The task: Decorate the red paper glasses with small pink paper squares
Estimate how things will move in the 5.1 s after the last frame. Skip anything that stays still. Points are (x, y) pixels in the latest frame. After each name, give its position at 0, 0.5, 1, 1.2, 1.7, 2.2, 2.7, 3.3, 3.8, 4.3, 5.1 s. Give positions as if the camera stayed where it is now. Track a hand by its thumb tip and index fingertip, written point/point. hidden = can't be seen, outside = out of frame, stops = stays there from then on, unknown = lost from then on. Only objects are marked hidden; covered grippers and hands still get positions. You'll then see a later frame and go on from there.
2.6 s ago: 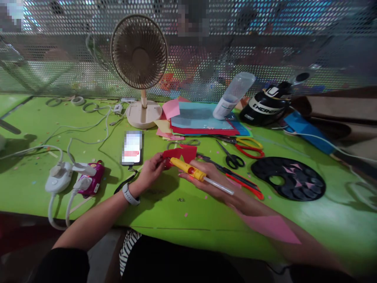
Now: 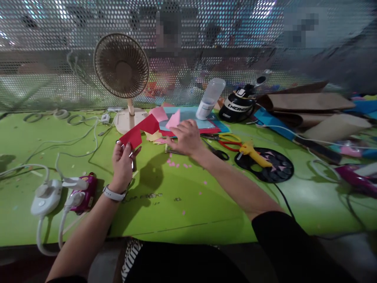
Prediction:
red paper glasses: (140, 131) (139, 132) (142, 132) (142, 134) (145, 135) (147, 136) (150, 139) (153, 139) (155, 140) (157, 142) (159, 143)
pink paper strip: (174, 120) (172, 141) (171, 139) (173, 140) (163, 139) (165, 139) (187, 137) stops
metal tweezers: (175, 153) (175, 153) (175, 153) (175, 153) (175, 153) (175, 153) (179, 142) (193, 139) (202, 160) (210, 160) (230, 161)
left hand: (131, 143)/(128, 142) (131, 143)/(129, 142) (132, 144)/(130, 141) (134, 144)/(131, 141) (135, 145)/(133, 141) (137, 146)/(135, 142) (140, 147)/(138, 144) (142, 148)/(140, 144) (144, 148)/(142, 145) (146, 150)/(145, 146) (147, 150)/(146, 147)
right hand: (169, 136)/(168, 131) (168, 143)/(158, 135) (166, 142)/(163, 143) (164, 136)/(160, 137) (165, 141)/(165, 136) (168, 140)/(170, 137) (184, 150)/(184, 148) (194, 140)/(196, 139) (195, 163)/(197, 164) (199, 162)/(196, 164) (223, 153)/(211, 165)

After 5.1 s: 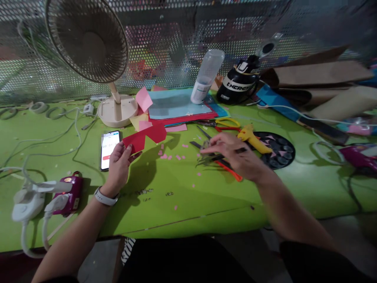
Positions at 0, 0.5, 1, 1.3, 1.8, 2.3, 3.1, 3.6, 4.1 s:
red paper glasses: (145, 137) (145, 137) (146, 139) (146, 139) (146, 139) (148, 139) (148, 140) (158, 148) (166, 157)
metal tweezers: (223, 154) (273, 147) (267, 154) (208, 158) (206, 155) (202, 157) (201, 158) (206, 165) (174, 170)
small pink paper square: hidden hidden hidden hidden (178, 158) (178, 158) (177, 157) (173, 155) (148, 156)
left hand: (132, 146)/(131, 141) (133, 146)/(132, 142) (133, 146)/(132, 142) (133, 147)/(133, 142) (134, 147)/(133, 143) (134, 147)/(134, 142) (135, 147)/(134, 143) (144, 153)/(144, 150) (153, 163)/(155, 158)
right hand: (215, 145)/(203, 157) (274, 133)/(247, 141) (271, 136)/(246, 147) (206, 152)/(196, 160) (192, 161)/(190, 161) (190, 160)/(187, 158) (190, 160)/(187, 158) (192, 164)/(186, 162) (165, 170)/(155, 167)

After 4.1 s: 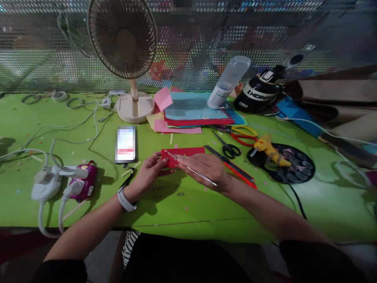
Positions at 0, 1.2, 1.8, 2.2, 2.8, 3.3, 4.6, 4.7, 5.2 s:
metal tweezers: (191, 169) (198, 165) (197, 149) (196, 149) (196, 148) (197, 149) (201, 150) (201, 149) (198, 149)
right hand: (182, 167)/(173, 163) (184, 165)/(178, 160) (188, 148)/(187, 147) (187, 148)/(187, 148) (189, 144)/(188, 146) (189, 145)/(188, 147) (192, 146)/(193, 147) stops

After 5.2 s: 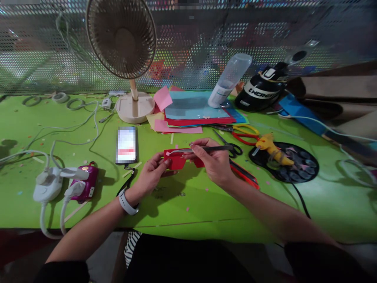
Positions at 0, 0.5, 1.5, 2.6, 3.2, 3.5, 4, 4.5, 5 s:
red paper glasses: (185, 156) (187, 158) (192, 161) (192, 161) (192, 162) (193, 162) (195, 166) (191, 161) (193, 164)
metal tweezers: (199, 149) (202, 148) (209, 143) (207, 146) (207, 146) (212, 143) (206, 145) (211, 148) (199, 145)
small pink paper square: (167, 153) (169, 154) (172, 155) (172, 155) (173, 156) (172, 155) (175, 158) (169, 154) (174, 157)
left hand: (172, 160)/(173, 155) (174, 161)/(175, 156) (177, 164)/(177, 159) (177, 164)/(178, 159) (177, 164)/(177, 159) (176, 164)/(177, 159) (178, 166)/(179, 160) (173, 161)/(174, 157) (178, 165)/(179, 159)
right hand: (191, 147)/(193, 146) (192, 145)/(194, 145) (196, 141)/(199, 141) (193, 144)/(197, 143) (193, 145)/(197, 144) (198, 142)/(201, 139) (195, 144)/(200, 140) (206, 149)/(199, 147) (191, 152)/(184, 146)

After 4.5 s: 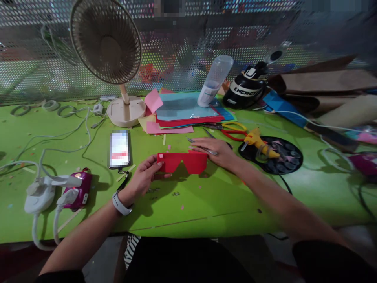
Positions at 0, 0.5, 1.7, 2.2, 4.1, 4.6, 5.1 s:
red paper glasses: (182, 161) (184, 164) (183, 163) (182, 161) (176, 159) (175, 154) (176, 157)
yellow hot glue gun: (260, 144) (260, 144) (260, 144) (260, 144) (202, 154) (189, 157) (189, 161)
metal tweezers: (202, 147) (190, 145) (188, 141) stops
left hand: (165, 163)/(166, 158) (169, 166)/(171, 160) (165, 162)/(167, 159) (164, 161)/(165, 158) (158, 159)/(160, 146) stops
right hand: (196, 148)/(190, 147) (181, 152)/(175, 147) (218, 135)/(213, 133) (214, 143)/(210, 141) (196, 168)/(195, 164) (190, 167)/(187, 163) (190, 170)/(187, 166)

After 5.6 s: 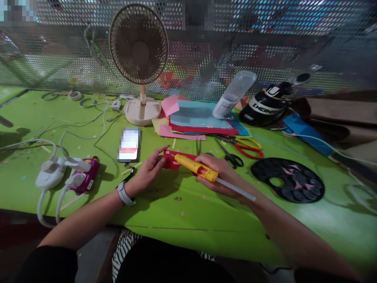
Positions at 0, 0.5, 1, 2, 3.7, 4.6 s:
yellow hot glue gun: (197, 167) (196, 169) (196, 168) (198, 166) hidden (274, 159)

